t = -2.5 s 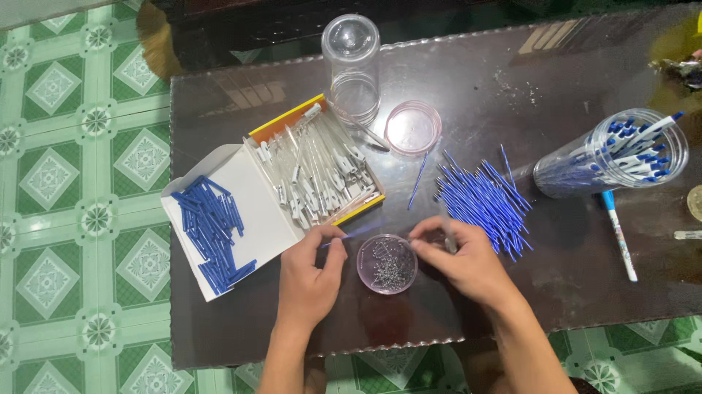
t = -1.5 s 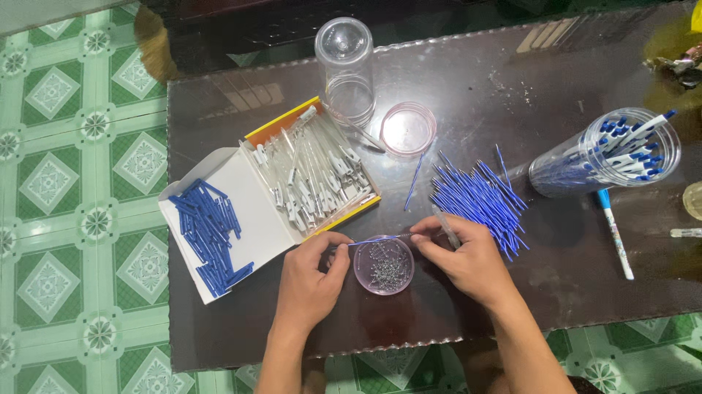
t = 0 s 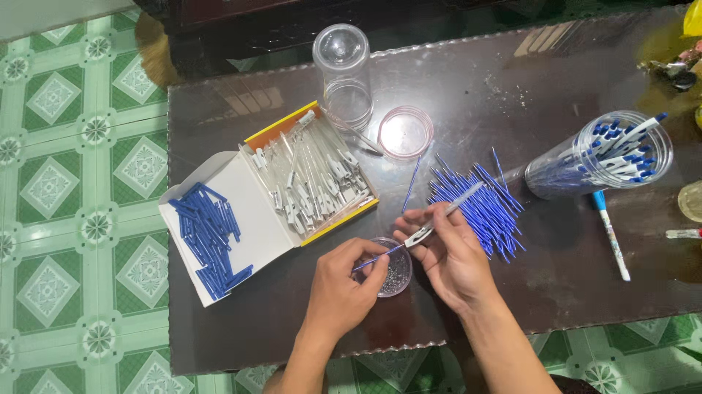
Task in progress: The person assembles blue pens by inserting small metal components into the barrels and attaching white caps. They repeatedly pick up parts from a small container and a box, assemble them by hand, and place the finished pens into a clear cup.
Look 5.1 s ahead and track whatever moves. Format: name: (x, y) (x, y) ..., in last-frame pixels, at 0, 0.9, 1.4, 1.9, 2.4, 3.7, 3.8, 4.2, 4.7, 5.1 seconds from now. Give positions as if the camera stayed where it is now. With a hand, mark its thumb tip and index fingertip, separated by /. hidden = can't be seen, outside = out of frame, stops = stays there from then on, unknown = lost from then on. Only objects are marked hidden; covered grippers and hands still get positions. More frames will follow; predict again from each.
clear pen barrel with white clip: (443, 214) (417, 225) (411, 225) (461, 205) stops
thin blue ink refill: (380, 257) (366, 261) (365, 259) (411, 235) stops
blue pen plunger: hidden hidden hidden (221, 242) (341, 247) (382, 246) stops
left hand: (383, 258)/(387, 259) (372, 249)/(369, 253) (354, 253)/(351, 252) (240, 233)/(229, 233) (337, 255)/(340, 245) (372, 255)/(375, 249) stops
right hand: (439, 211)/(428, 214) (396, 238)/(388, 236) (390, 240)/(382, 236) (442, 212)/(432, 210) stops

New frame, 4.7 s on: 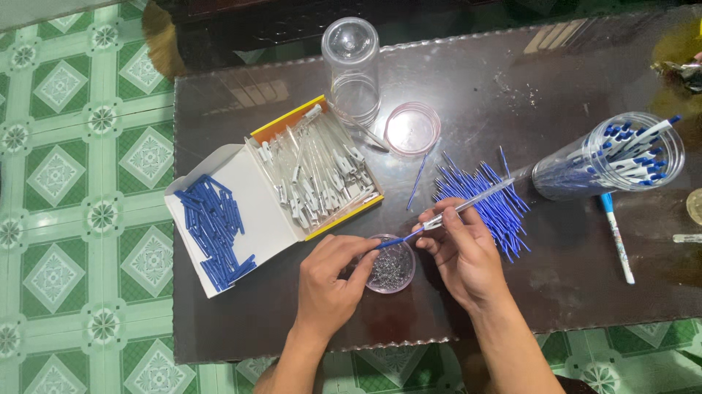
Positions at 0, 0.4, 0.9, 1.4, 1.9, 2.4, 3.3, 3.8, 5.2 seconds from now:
clear pen barrel with white clip: (467, 204) (467, 202) (465, 205) (435, 215) (432, 215) (442, 197) hidden hidden hidden
blue pen plunger: (388, 244) (389, 244) (395, 239) (388, 244) (393, 251) (398, 230) hidden hidden hidden
clear pen barrel with white clip: hidden hidden hidden hidden hidden hidden (361, 174) (412, 182) (482, 218)
left hand: (376, 252)/(380, 246) (376, 252)/(380, 246) (382, 251)/(382, 244) (395, 253)/(387, 238) (386, 252)/(388, 251) (387, 256)/(380, 235) (359, 244)/(351, 266) (347, 241)/(344, 259) (359, 238)/(354, 246)
right hand: (447, 211)/(438, 207) (448, 211)/(438, 206) (438, 215)/(431, 212) (413, 225)/(405, 225) (416, 224)/(405, 232) (419, 213)/(407, 206) (349, 182)/(355, 165) (412, 187)/(423, 186) (469, 214)/(465, 208)

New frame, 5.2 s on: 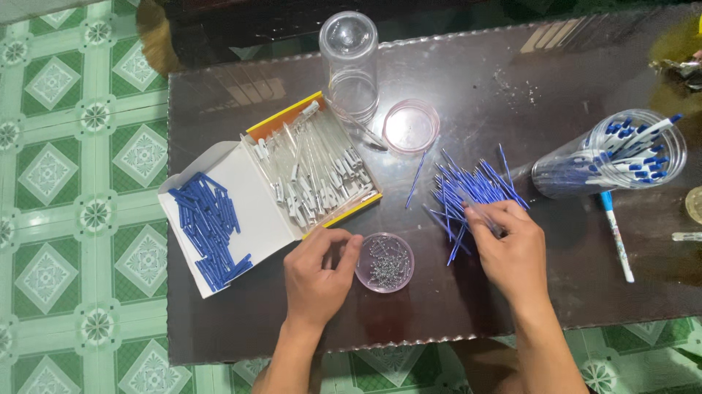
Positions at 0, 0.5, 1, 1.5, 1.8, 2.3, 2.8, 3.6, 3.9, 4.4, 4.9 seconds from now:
clear pen barrel with white clip: (483, 217) (464, 220) (457, 225) (450, 225) (450, 227) (448, 226) (445, 236) (425, 252) (422, 247) (457, 209) (447, 213)
thin blue ink refill: hidden (444, 211) (432, 204) (428, 203) (426, 202) (424, 203) (406, 236) (383, 248) (381, 243) (380, 256) (377, 256)
left hand: (358, 238)/(353, 246) (368, 272)/(370, 256) (367, 276)/(362, 253) (377, 260)/(372, 254) (371, 264)/(369, 267) (371, 265)/(375, 256) (368, 243)/(369, 225) (368, 240)/(373, 237) (381, 245)/(385, 241) (387, 253)/(388, 259) (382, 254)/(382, 262)
right hand: (469, 213)/(464, 207) (449, 220)/(442, 210) (441, 223)/(435, 214) (435, 225)/(430, 215) (436, 224)/(429, 215) (432, 225)/(427, 216) (418, 242)/(411, 236) (397, 263)/(389, 264) (396, 259)/(393, 253) (454, 217)/(449, 206) (442, 221)/(439, 211)

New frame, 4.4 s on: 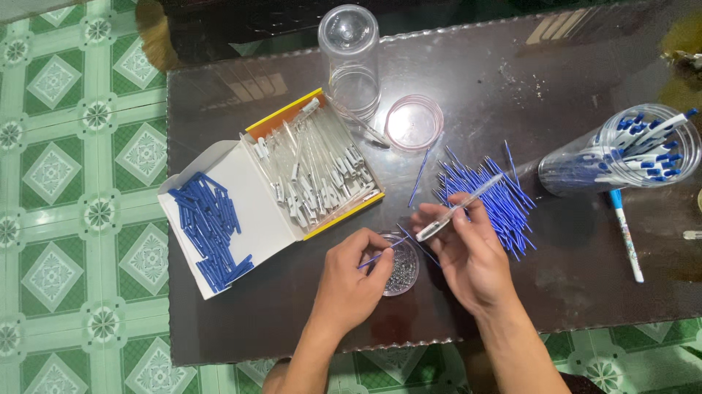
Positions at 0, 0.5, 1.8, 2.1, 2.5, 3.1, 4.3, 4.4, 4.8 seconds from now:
clear pen barrel with white clip: (460, 206) (450, 210) (425, 222) (429, 214) (434, 211) (485, 197) (451, 202) stops
thin blue ink refill: (381, 254) (378, 254) (359, 260) (366, 254) (384, 243) (427, 220) (399, 233) stops
blue pen plunger: hidden hidden hidden hidden hidden (237, 259) (380, 251) stops
left hand: (388, 252)/(389, 258) (383, 252)/(383, 260) (365, 243)/(361, 229) (339, 236)/(352, 223) (296, 236)/(305, 223) (242, 262)/(242, 257) (387, 253)/(383, 247) stops
right hand: (457, 214)/(452, 203) (444, 218)/(441, 208) (411, 237)/(409, 221) (418, 225)/(415, 213) (423, 225)/(421, 211) (472, 205)/(473, 195) (439, 217)/(437, 203) stops

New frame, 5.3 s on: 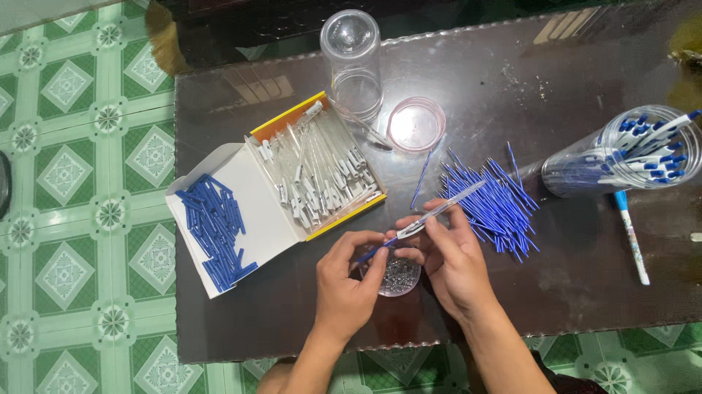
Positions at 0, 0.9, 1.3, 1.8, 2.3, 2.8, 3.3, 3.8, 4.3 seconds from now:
blue pen plunger: (372, 254) (377, 239) (383, 239) (382, 241) hidden hidden hidden hidden hidden
left hand: (384, 249)/(385, 242) (370, 245)/(372, 243) (381, 240)/(380, 252) (379, 245)/(380, 251) (379, 251)/(382, 250) (369, 249)/(372, 251) (378, 249)/(379, 253) (377, 255)/(362, 272) (368, 253)/(363, 265)
right hand: (429, 219)/(426, 209) (417, 226)/(417, 215) (418, 225)/(415, 218) (407, 232)/(394, 223) (623, 175)/(585, 153) (646, 140)/(644, 128) (647, 146)/(611, 128) (335, 177)/(349, 176) (388, 209)/(380, 195)

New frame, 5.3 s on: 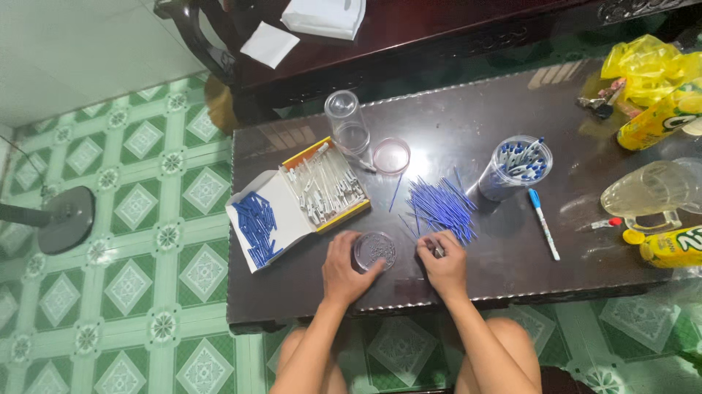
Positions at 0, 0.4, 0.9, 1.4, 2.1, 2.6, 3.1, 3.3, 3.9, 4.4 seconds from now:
clear pen barrel with white clip: (437, 250) (434, 249) (435, 250) (436, 251) (417, 237) (404, 236) (406, 233) (405, 235) (429, 208) (431, 211)
thin blue ink refill: (417, 224) (415, 226) (415, 227) (416, 228) (389, 231) (367, 232) (364, 234) (368, 236) (372, 237) (380, 243)
left hand: (385, 265)/(361, 236) (366, 245)/(362, 244) (368, 250)/(363, 241) (370, 246)/(364, 245) (348, 225)/(351, 216) (345, 216)/(352, 213) (346, 220)/(354, 218) (353, 224)/(358, 221) (374, 237)/(377, 234) (382, 245)/(385, 241)
right hand: (421, 244)/(423, 244) (419, 243)/(424, 243) (421, 242)/(424, 243) (421, 244)/(425, 244) (397, 229)/(395, 221) (381, 246)/(377, 244) (382, 250)/(378, 249) (382, 251)/(380, 248) (424, 215)/(419, 202) (423, 217)/(424, 210)

